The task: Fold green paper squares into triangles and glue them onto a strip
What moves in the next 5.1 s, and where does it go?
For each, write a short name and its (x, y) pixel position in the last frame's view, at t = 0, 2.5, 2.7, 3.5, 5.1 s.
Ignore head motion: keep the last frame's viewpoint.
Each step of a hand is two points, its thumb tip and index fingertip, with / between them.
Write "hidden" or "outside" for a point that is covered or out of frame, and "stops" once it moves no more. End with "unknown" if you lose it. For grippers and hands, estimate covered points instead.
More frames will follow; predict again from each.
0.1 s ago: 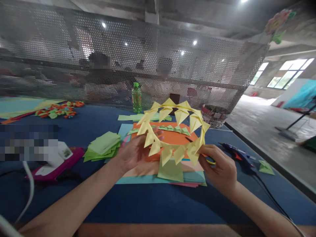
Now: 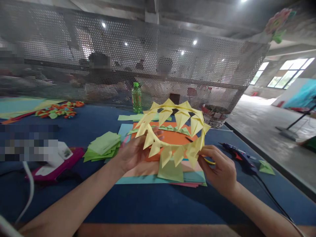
yellow paper crown: (173, 132) (170, 142) (170, 141) (170, 135) (199, 113)
right hand: (201, 156)/(197, 155) (167, 179)/(160, 155) (170, 177)/(163, 154) (177, 135)/(176, 133) (221, 113)/(220, 112)

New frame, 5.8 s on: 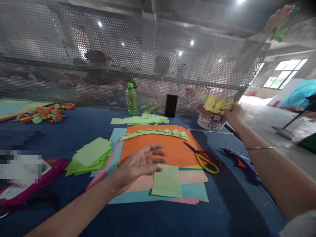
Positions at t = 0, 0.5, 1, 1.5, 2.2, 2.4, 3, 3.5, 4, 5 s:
left hand: (160, 163)/(163, 148) (160, 164)/(163, 154) (160, 172)/(164, 173) (164, 205)/(168, 178) (157, 189)/(155, 192) (161, 185)/(160, 186) (161, 182)/(157, 182) (160, 178)/(159, 177) (158, 177)/(161, 173) (159, 175)/(166, 167)
right hand: (224, 108)/(227, 107) (223, 108)/(228, 103) (182, 169)/(179, 169) (172, 206)/(170, 184) (176, 193)/(177, 193) (175, 187)/(180, 191) (173, 188)/(179, 191) (174, 181)/(180, 188) (175, 181)/(181, 185) (178, 179)/(178, 178)

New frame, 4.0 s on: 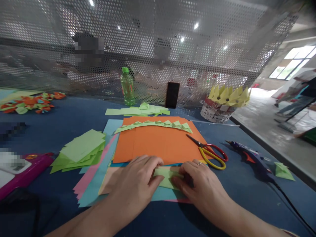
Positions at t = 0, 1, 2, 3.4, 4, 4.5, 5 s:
light green paper square: (168, 178) (168, 177) (169, 177) (169, 180) (170, 187) (169, 186) (171, 182)
left hand: (157, 174)/(161, 170) (158, 171)/(166, 163) (169, 172)/(161, 173) (172, 170)/(165, 174) (174, 176)/(170, 179) (171, 173)/(162, 181) (169, 170)/(163, 179)
right hand: (177, 178)/(183, 182) (179, 175)/(180, 174) (176, 175)/(179, 181) (177, 173)/(182, 180) (176, 177)/(178, 187) (178, 178)/(185, 191) (172, 194)/(177, 198)

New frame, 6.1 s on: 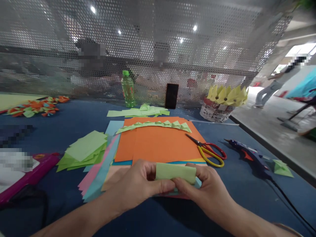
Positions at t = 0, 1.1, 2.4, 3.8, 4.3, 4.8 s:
light green paper square: (175, 173) (172, 171) (175, 165) (168, 170) (169, 170) (172, 176)
left hand: (178, 186)/(178, 184) (171, 182)/(163, 189) (163, 165)/(160, 162) (160, 171)/(151, 176) (166, 170)/(161, 167) (165, 170)/(161, 157)
right hand: (174, 178)/(175, 188) (174, 178)/(180, 188) (179, 173)/(193, 183) (178, 171)/(182, 180) (176, 172)/(180, 180) (179, 169)/(180, 173)

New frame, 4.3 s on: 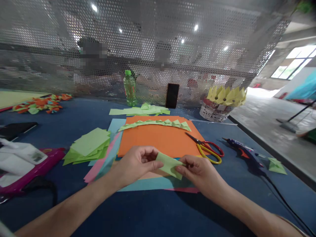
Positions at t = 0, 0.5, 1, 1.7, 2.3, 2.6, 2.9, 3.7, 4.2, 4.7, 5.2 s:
light green paper square: (170, 165) (172, 171) (172, 169) (173, 169) (170, 165) (168, 168) (171, 172) (169, 167) (167, 167) stops
left hand: (167, 164)/(162, 162) (166, 165)/(162, 153) (163, 159)/(162, 161) unknown
right hand: (176, 167)/(180, 174) (179, 164)/(180, 168) (181, 161)/(180, 166) (182, 162)/(180, 166) (179, 171)/(174, 167) (186, 165)/(177, 171) (187, 168)/(177, 174) (179, 179)/(179, 182) (171, 176)/(178, 180) (175, 173)/(181, 178) (174, 174)/(181, 179)

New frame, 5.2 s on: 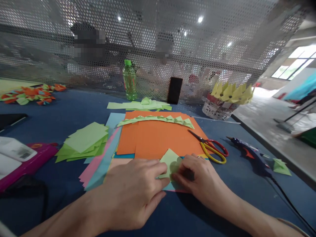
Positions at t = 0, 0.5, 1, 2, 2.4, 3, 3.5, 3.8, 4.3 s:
left hand: (163, 193)/(167, 190) (164, 197)/(165, 192) (165, 198)/(165, 192) (165, 197)/(164, 192) (166, 193)/(165, 191) (169, 182)/(172, 176) (169, 181)/(172, 177) (168, 188)/(172, 183) (171, 192)/(173, 187)
right hand: (177, 173)/(184, 179) (177, 175)/(182, 173) (186, 175)/(187, 167) (188, 165)/(186, 153) (187, 164)/(185, 152) (195, 169)/(182, 166) (184, 175)/(180, 179) (182, 178)/(183, 177) (176, 168)/(182, 171)

